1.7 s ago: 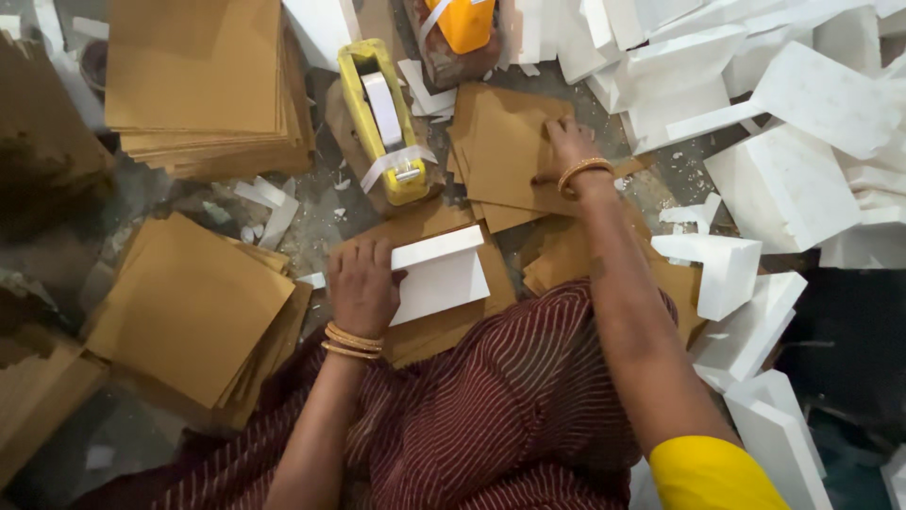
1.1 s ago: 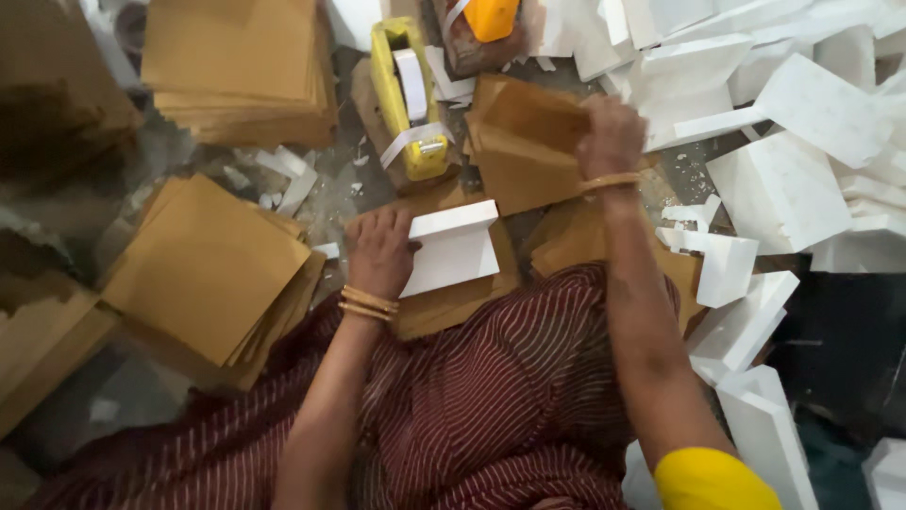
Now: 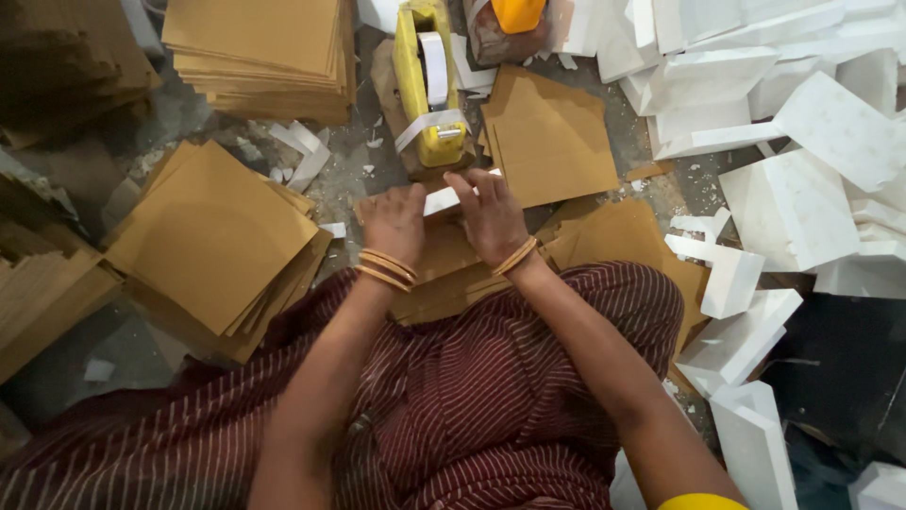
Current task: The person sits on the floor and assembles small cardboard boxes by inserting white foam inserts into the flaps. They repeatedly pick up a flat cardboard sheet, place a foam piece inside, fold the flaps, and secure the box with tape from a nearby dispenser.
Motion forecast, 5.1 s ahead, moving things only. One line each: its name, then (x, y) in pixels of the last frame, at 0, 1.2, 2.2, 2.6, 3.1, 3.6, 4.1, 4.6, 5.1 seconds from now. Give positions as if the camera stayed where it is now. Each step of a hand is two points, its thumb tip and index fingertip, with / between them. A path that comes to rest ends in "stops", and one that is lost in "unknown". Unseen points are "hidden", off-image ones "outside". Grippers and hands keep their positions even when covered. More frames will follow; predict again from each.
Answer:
white L-shaped foam piece: (436, 203) (435, 203) (430, 191) (431, 194) (427, 195) (443, 225) (444, 208) (468, 197) (485, 181)
brown cardboard inner sheet: (442, 246) (452, 238) (443, 234) (448, 234) (446, 231) (456, 259) (452, 249) (470, 236) (470, 222)
left hand: (417, 211)/(418, 192) (419, 225)/(418, 195) (427, 217)/(415, 187) (430, 216)/(417, 187) (425, 220)/(419, 188) (439, 236)/(439, 205) (418, 225)/(427, 193) (406, 219)/(416, 189) (424, 197)/(432, 165)
right hand: (460, 212)/(451, 177) (492, 167)/(485, 143) (469, 207)/(472, 212) (495, 192)/(496, 176) (457, 161)/(451, 167) (480, 208)/(469, 196) (488, 224)/(490, 188) (474, 113)/(469, 113) (456, 210)/(451, 204)

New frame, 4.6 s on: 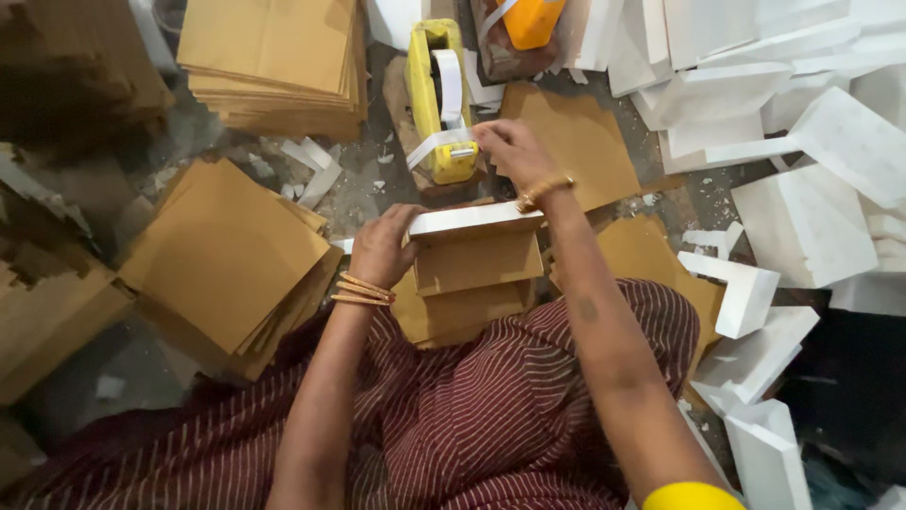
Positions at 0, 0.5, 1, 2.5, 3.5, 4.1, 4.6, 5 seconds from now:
white L-shaped foam piece: (474, 218) (491, 202) (495, 197) (494, 246) (425, 212) (440, 201) stops
brown cardboard inner sheet: (477, 259) (478, 245) (490, 241) (483, 273) (447, 246) (451, 242) stops
left hand: (413, 241)/(423, 211) (431, 219)/(438, 187) (446, 209)/(436, 189) (430, 241)/(435, 220) (413, 242)/(415, 200) (446, 222)/(432, 192) (443, 222)/(435, 196) (437, 222)/(435, 195)
right hand: (480, 136)/(474, 136) (462, 230)/(457, 224) (453, 230)/(449, 230) (469, 210)/(480, 191) (493, 232)/(509, 214) (462, 130)/(463, 136) (473, 221)/(469, 222) (484, 213)/(492, 204)

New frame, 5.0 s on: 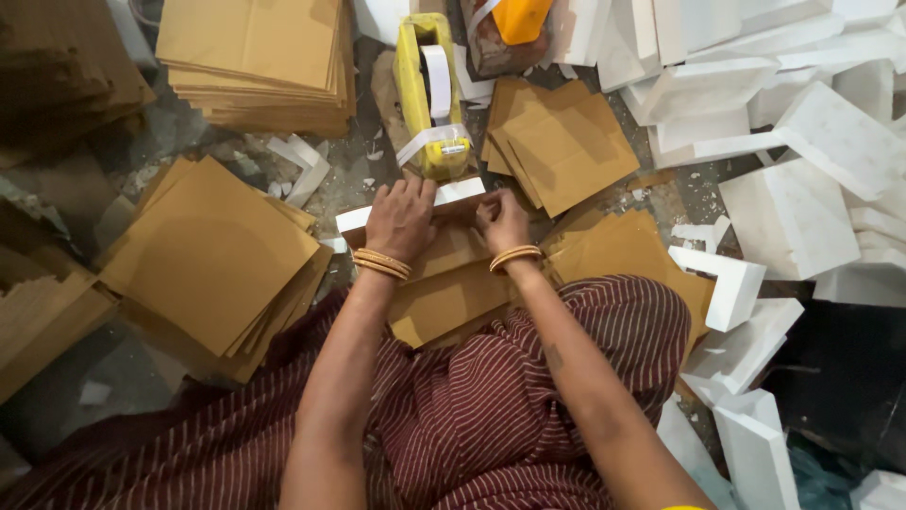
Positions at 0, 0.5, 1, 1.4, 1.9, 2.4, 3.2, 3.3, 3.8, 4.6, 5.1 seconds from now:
white L-shaped foam piece: (436, 195) (439, 195) (436, 223) (445, 224) (456, 211) (455, 211) (483, 190) (483, 189) (479, 188) (475, 233) (472, 246)
brown cardboard inner sheet: (447, 239) (450, 233) (444, 255) (446, 261) (456, 249) (457, 249) (476, 235) (479, 234) (464, 233) (469, 263) (470, 270)
creased brown cardboard outer sheet: hidden hidden (423, 203) hidden hidden hidden hidden hidden hidden (461, 219) (457, 223)
left hand: (431, 220)/(428, 193) (426, 210)/(432, 188) (443, 225)/(448, 206) (447, 229)/(451, 213) (396, 233)/(401, 206) (398, 236)/(405, 204) (426, 209)/(424, 179) (432, 204)/(428, 180) (441, 209)/(427, 177) (420, 230)/(424, 209) (416, 241)/(422, 220)
right hand: (478, 210)/(486, 201) (459, 169)/(458, 171) (476, 200)/(467, 181) (476, 237)/(470, 203) (507, 215)/(491, 174) (446, 109)/(445, 122) (444, 224)/(440, 223) (444, 222)/(440, 223) (467, 206)/(470, 203) (443, 212)/(452, 210) (460, 218)/(473, 190)

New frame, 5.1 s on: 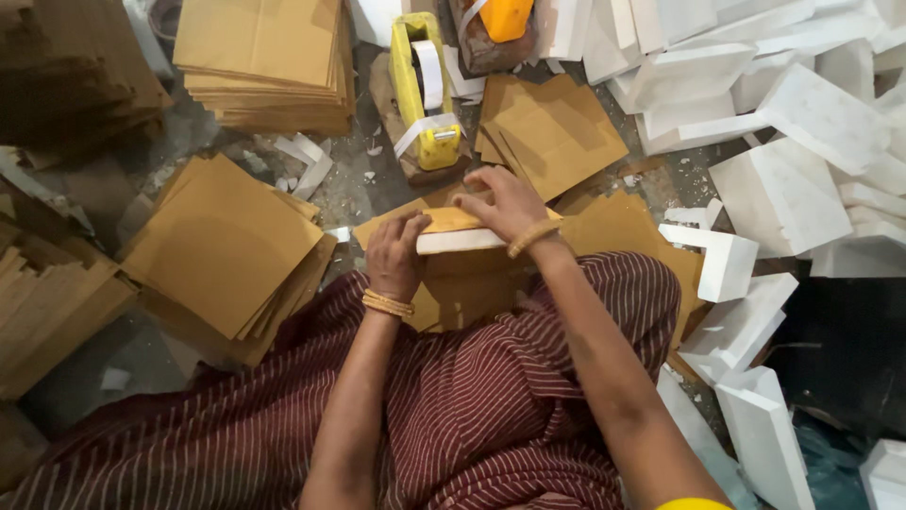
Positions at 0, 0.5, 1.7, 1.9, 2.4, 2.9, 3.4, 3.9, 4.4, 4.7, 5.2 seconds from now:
white L-shaped foam piece: (694, 123) (694, 123) (694, 123) (694, 123) (694, 123) (687, 164) (447, 241) (568, 200) (565, 176) (453, 238) (441, 289)
creased brown cardboard outer sheet: (453, 295) (453, 295) (453, 295) (453, 295) (453, 254) (448, 251) (426, 313) (425, 246) (434, 261) (420, 295) (425, 229)
left hand: (420, 238)/(425, 218) (447, 242)/(455, 198) (410, 282)/(380, 238) (413, 287)/(381, 234) (407, 285)/(378, 218) (399, 269)/(372, 216) (381, 234)/(370, 211) (370, 232)/(364, 220) (366, 251)/(364, 246) (370, 273)/(366, 269) (371, 232)/(369, 226)
right hand: (461, 215)/(473, 188) (496, 246)/(478, 215) (399, 316)/(398, 288) (346, 361)/(320, 312) (663, 155)/(682, 121) (709, 145)/(724, 128) (444, 305)/(451, 290) (589, 222)/(608, 214) (562, 230)/(586, 218) (438, 289)/(461, 261) (455, 346)/(443, 303)

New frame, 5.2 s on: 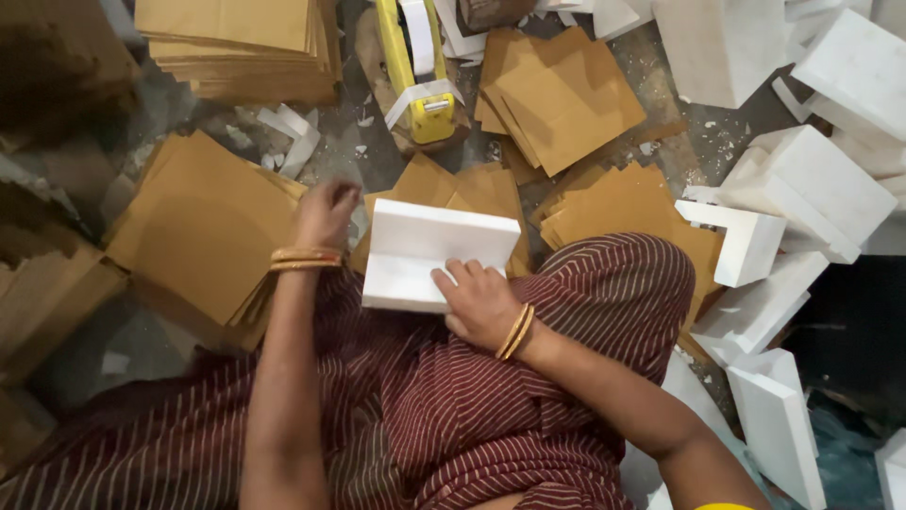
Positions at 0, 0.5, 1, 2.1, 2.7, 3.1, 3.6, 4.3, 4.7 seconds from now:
white L-shaped foam piece: (439, 255) (446, 260) (446, 249) (429, 220) (424, 222) (448, 216) (452, 205) stops
creased brown cardboard outer sheet: (422, 191) (427, 195) (454, 183) (439, 168) (430, 169) (440, 167) stops
brown cardboard inner sheet: (571, 105) (571, 105) (571, 105) (571, 105) (571, 105) (571, 105) (567, 101) (582, 89) (567, 59)
left hand: (364, 196)/(362, 190) (461, 185)/(461, 180) (433, 174)/(425, 166) (413, 211)/(395, 175) (401, 213)/(377, 182) (441, 205)/(419, 185) (441, 200)/(422, 169) stops
right hand: (453, 313)/(440, 270) (453, 321)/(436, 270) (453, 306)/(444, 252) (487, 210)/(475, 173) (461, 202)/(458, 153) (493, 184)/(473, 149) (581, 127)/(568, 66) (596, 75)/(609, 55) (568, 69)/outside

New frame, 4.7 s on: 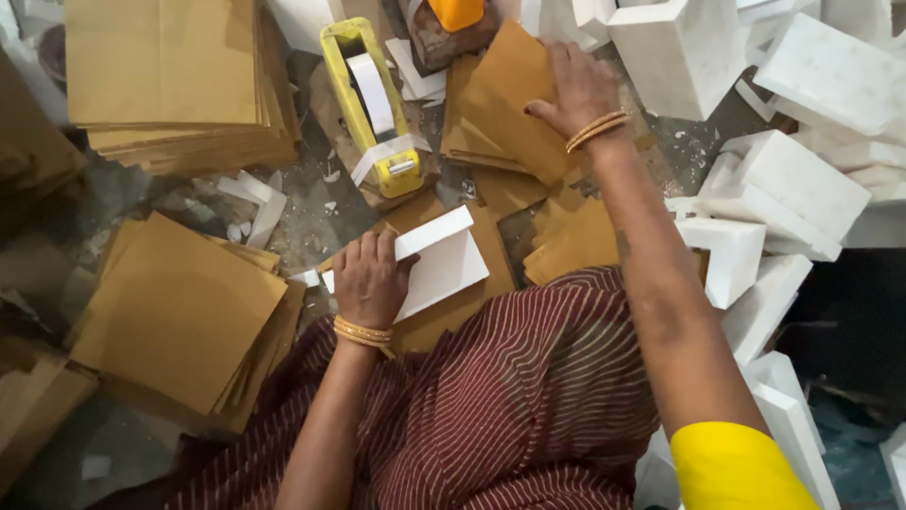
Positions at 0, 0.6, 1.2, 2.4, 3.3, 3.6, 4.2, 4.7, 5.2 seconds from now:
white L-shaped foam piece: (428, 264) (425, 257) (405, 236) (408, 240) (399, 235) (398, 235) (390, 220) (392, 221) (400, 232)
brown cardboard inner sheet: (524, 99) (520, 92) (409, 293) (426, 283) (421, 275) (417, 278) (409, 270) (415, 268) (416, 275)
left hand: (415, 257)/(391, 234) (415, 252)/(390, 224) (408, 254)/(391, 232) (390, 265)/(385, 235) (392, 249)/(386, 226) (393, 252)/(386, 225) (393, 245)/(380, 221) (389, 245)/(379, 223) (385, 246)/(388, 228)
right hand: (527, 108)/(546, 36) (540, 111)/(529, 69) (445, 288)/(426, 280) (445, 255)/(444, 185) (460, 223)/(439, 197) (411, 140)/(412, 145) (439, 234)/(440, 239) (457, 219)/(458, 198) (419, 196)/(419, 196)

